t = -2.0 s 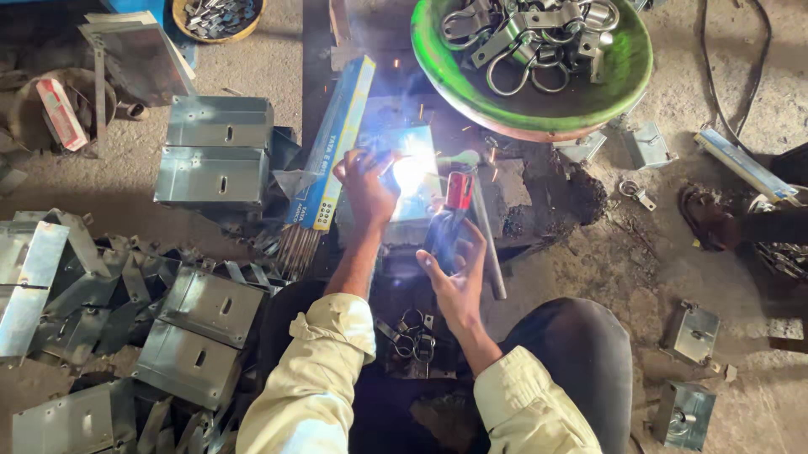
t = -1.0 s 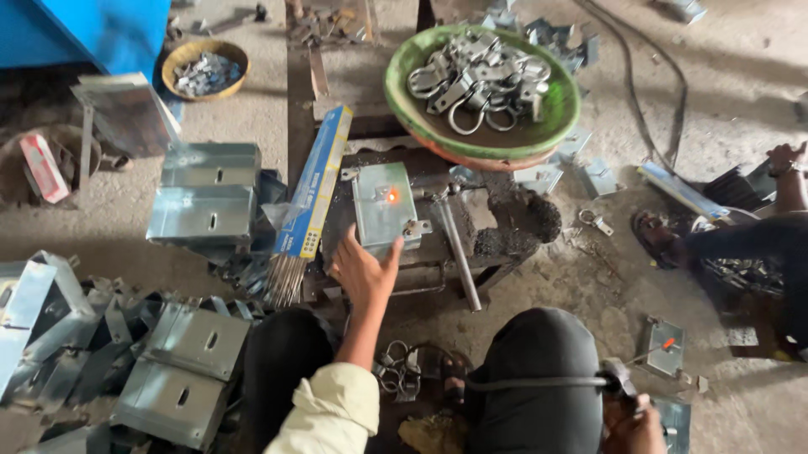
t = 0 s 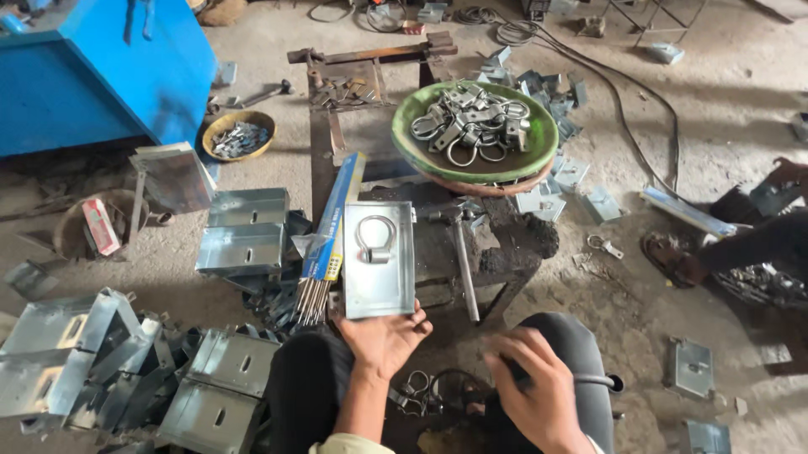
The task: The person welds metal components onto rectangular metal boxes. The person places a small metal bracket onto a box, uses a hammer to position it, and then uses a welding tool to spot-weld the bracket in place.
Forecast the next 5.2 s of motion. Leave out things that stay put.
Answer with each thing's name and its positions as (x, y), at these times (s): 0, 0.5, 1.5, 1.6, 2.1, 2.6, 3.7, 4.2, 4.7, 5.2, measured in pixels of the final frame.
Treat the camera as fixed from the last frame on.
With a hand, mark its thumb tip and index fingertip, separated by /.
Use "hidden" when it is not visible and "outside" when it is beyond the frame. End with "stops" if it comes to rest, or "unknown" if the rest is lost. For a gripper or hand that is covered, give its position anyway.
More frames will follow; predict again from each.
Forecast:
red and black welding electrode holder: (615, 383) (615, 383) (616, 392) (616, 392) (606, 267) (431, 265) (429, 263) (428, 262) (445, 254) (364, 286)
rectangular metal box with ring latch: (379, 259) (401, 280) (399, 259) (395, 249) (384, 245) stops
left hand: (339, 298)/(405, 286) (352, 320)/(422, 309) (376, 293)/(345, 243) (367, 284)/(344, 237) (381, 333)/(385, 317) (424, 410)/(422, 390) (426, 406)/(422, 394) (424, 407)/(421, 390) (429, 408)/(429, 387) (398, 409)/(400, 395)
right hand: (499, 356)/(497, 341) (412, 247)/(411, 213) unknown

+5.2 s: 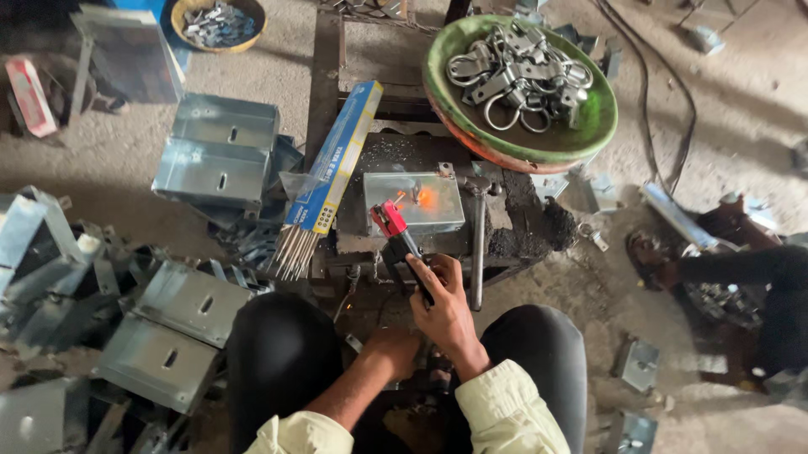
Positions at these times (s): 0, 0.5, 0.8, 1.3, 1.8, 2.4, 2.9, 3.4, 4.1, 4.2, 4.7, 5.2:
red and black welding electrode holder: (401, 245) (395, 239) (393, 242) (400, 239) (397, 240) (386, 250) (701, 290) (627, 367) (627, 373) stops
rectangular metal box with ring latch: (413, 202) (413, 202) (413, 202) (413, 202) (413, 202) (413, 202) (413, 202) (429, 197) (437, 205) (489, 226) (689, 370) (675, 336)
left hand: (408, 365)/(411, 350) (427, 365)/(428, 355) (431, 362)/(431, 350) (432, 364)/(431, 349) (433, 365)/(431, 349) (428, 362)/(435, 347) (392, 255)/(387, 226) (400, 239)/(370, 173) (397, 220)/(403, 222) (462, 264)/(470, 272) (523, 353)/(523, 303) (230, 300)/(215, 291)
right hand: (420, 293)/(412, 256) (433, 282)/(421, 246) (431, 285)/(420, 247) (434, 282)/(424, 244) (433, 284)/(423, 245) (431, 287)/(422, 262) (762, 337)/(702, 301) (635, 366)/(611, 372) (588, 365)/(580, 344) (521, 357)/(530, 324) (698, 388)/(711, 386) (702, 349)/(698, 350)

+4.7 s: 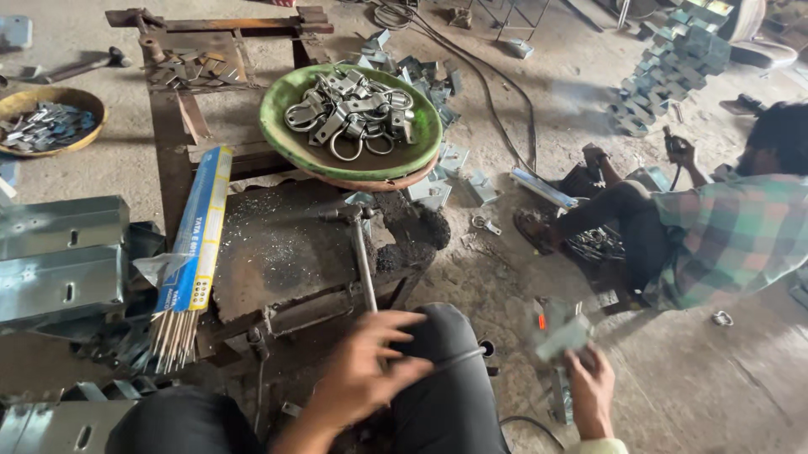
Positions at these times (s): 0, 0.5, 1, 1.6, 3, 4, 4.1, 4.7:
rectangular metal box with ring latch: (563, 337) (548, 313) hidden hidden hidden hidden hidden hidden
slotted rectangular metal box: outside outside outside outside (293, 256) (332, 289) (329, 290) (310, 290)
metal bracket with ring: hidden hidden hidden hidden hidden (393, 111) (396, 120) (339, 255)
left hand: (415, 367)/(409, 322) (95, 426)/(71, 422) outside outside (329, 291)/(317, 255) (353, 343)/(356, 343) (350, 348)/(349, 343) (315, 270)/(317, 277)
right hand: (571, 349)/(579, 344) (567, 317)/(565, 319) (412, 256)/(389, 249) (327, 351)/(319, 332) (358, 268)/(352, 256) (392, 144)/(386, 95) (392, 141)/(389, 106) (354, 243)/(352, 230)

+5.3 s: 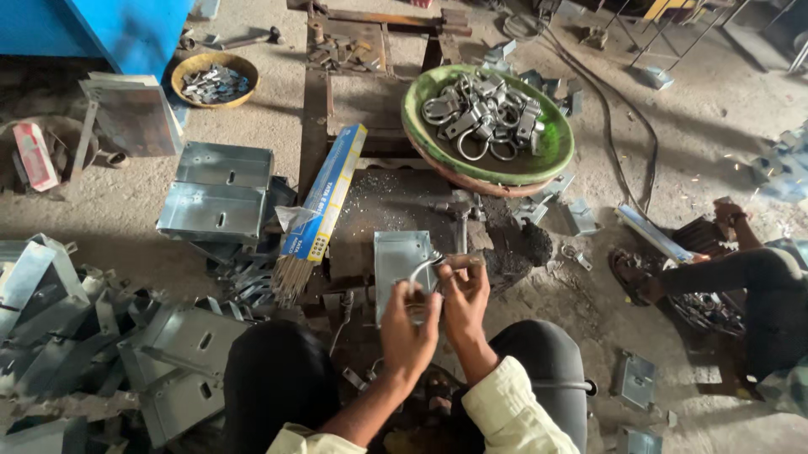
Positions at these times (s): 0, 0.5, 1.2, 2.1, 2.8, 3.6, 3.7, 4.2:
metal bracket with ring: (436, 270) (393, 255) (416, 286) (418, 265) (420, 273) (417, 278) stops
steel-handled ball-peen hammer: (462, 238) (462, 238) (479, 255) (488, 377) (482, 377) (581, 293) (596, 357) (542, 301)
left hand: (434, 293)/(422, 290) (401, 278)/(406, 267) (414, 326)/(423, 311) (420, 297)/(429, 291) (434, 327)/(429, 295) (428, 323)/(422, 306) stops
right hand: (444, 269)/(452, 266) (454, 277)/(454, 273) (464, 295)/(466, 289) (486, 376)/(502, 343) (479, 381)/(497, 341) (547, 323)/(565, 291) (556, 333)/(580, 298) (510, 333)/(530, 294)

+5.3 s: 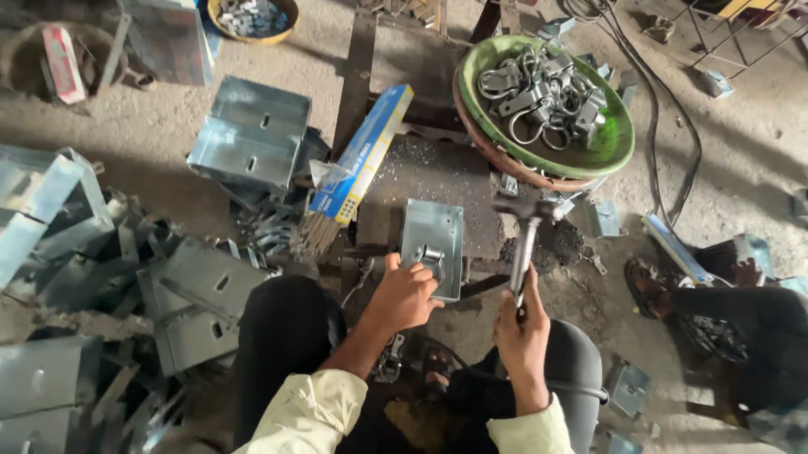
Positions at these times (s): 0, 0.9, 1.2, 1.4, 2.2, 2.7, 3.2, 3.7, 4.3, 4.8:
slotted rectangular metal box: (432, 250) (414, 187) (419, 189) (419, 187) (424, 181) (418, 191) (408, 202) (409, 204) (411, 211) (413, 215)
metal bracket with ring: (431, 259) hidden hidden hidden hidden hidden (410, 197) (410, 197) (412, 203) (414, 209)
steel-handled ball-peen hammer: (521, 259) (545, 253) (479, 236) (505, 223) (488, 223) (494, 251) stops
left hand: (440, 305)/(429, 294) (421, 140)/(403, 157) (424, 142)/(408, 160) (424, 144)/(411, 162) (430, 135)/(415, 153) (423, 145)/(408, 159) (397, 251)/(388, 261) (416, 215)/(411, 176) (407, 211)/(415, 200) (411, 199)/(411, 195)
right hand: (501, 296)/(521, 263) (514, 291)/(545, 255) (470, 276)/(487, 236) (477, 268)/(500, 229) (481, 256)/(495, 220) (486, 261)/(487, 237) (477, 254)/(484, 234) (634, 404)/(615, 420) (595, 411)/(578, 408) (637, 415)/(625, 395)

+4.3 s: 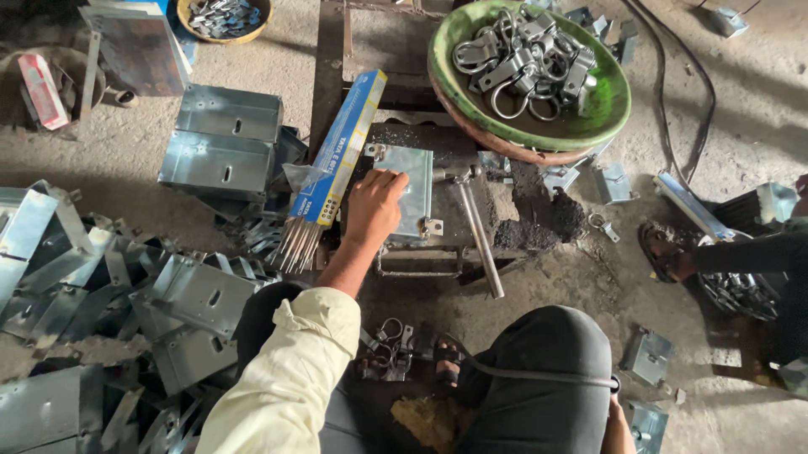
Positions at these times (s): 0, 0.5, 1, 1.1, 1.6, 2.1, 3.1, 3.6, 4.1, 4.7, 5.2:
red and black welding electrode holder: (615, 386) (619, 390) (594, 237) (516, 240) (461, 236) (449, 227) (444, 225) (443, 223) (442, 221) (462, 223) (668, 306)
left hand: (394, 193)/(401, 182) (397, 181)/(397, 176) (398, 187)/(399, 181) (400, 188)/(402, 182) (401, 179)/(399, 177) (398, 177)/(401, 174) (393, 182)/(397, 178) (392, 184)/(398, 176) (389, 180)/(401, 172) (397, 177)/(396, 171) (438, 231)/(372, 206)
right hand: (606, 386)/(589, 383) (649, 390)/(637, 369) (609, 265)/(578, 241) (520, 255)/(501, 245) (422, 264)/(457, 242) (408, 264)/(451, 233) (405, 260)/(446, 228) (406, 260)/(445, 228) (411, 259)/(450, 229) (425, 256)/(463, 231) (655, 325)/(622, 305)

